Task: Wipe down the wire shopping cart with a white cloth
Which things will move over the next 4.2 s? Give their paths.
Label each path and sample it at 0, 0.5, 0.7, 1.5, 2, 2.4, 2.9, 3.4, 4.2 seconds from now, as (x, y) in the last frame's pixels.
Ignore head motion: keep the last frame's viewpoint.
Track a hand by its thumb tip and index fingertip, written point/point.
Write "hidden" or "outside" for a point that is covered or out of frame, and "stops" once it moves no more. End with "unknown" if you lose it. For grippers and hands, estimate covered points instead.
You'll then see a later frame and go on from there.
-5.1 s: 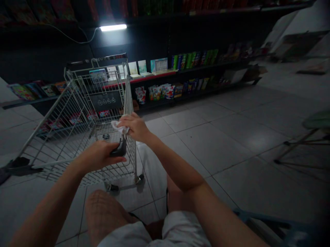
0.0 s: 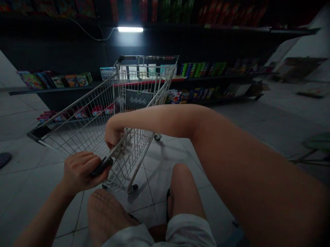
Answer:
wire shopping cart: (119, 123) (127, 129) (130, 127) (144, 122) (152, 118) stops
white cloth: hidden (122, 132) (131, 144) (117, 142) (131, 132) (146, 133) (142, 148) (143, 167) (146, 157)
left hand: (106, 166)/(95, 172) (93, 162)/(82, 170) (92, 160)/(81, 167) unknown

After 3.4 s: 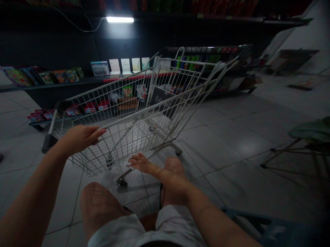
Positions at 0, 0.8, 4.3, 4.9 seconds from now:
wire shopping cart: (139, 113) (137, 113) (128, 114) (128, 116)
white cloth: (132, 161) (134, 150) (104, 125) (155, 106)
left hand: (106, 131)/(99, 140) (104, 132)/(96, 141) (107, 134)/(107, 132) unknown
right hand: (134, 165)/(128, 165) (138, 152)/(132, 153) (115, 130)/(109, 132) (158, 113)/(154, 117)

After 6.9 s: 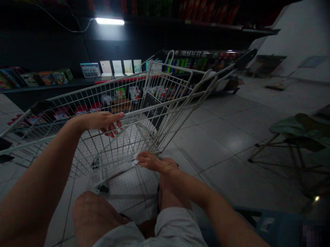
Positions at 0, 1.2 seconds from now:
white cloth: (136, 161) (177, 107)
left hand: (126, 115)/(123, 129) (117, 114)/(114, 129)
right hand: (140, 162)/(139, 156) (176, 114)/(170, 106)

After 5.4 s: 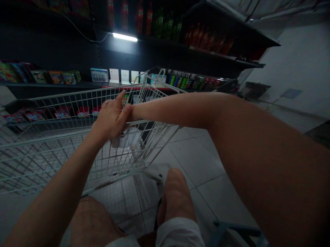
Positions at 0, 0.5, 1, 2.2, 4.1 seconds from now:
wire shopping cart: (103, 137) (104, 135) (104, 134) (134, 129) (123, 122)
white cloth: hidden hidden (148, 122) (219, 81) (126, 73)
left hand: (130, 104)/(125, 90) (134, 107)/(127, 94) (136, 113)/(128, 105) (183, 119)/(161, 123) (126, 109)/(111, 94)

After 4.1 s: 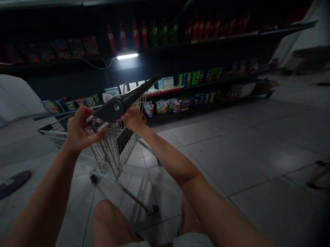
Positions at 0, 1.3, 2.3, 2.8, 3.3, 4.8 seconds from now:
wire shopping cart: (106, 137) (110, 142) (114, 137) (109, 137) (105, 136) (106, 131)
white cloth: (109, 98) (121, 164) (119, 126) (114, 170) (108, 148) (104, 136)
left hand: (105, 127)/(94, 118) (105, 124)/(106, 120) (100, 133)/(88, 124) unknown
right hand: (120, 111)/(113, 108) (123, 156)/(120, 155) (120, 134)/(115, 126) (116, 169)/(111, 169) (107, 148)/(99, 143) (107, 139)/(98, 136)

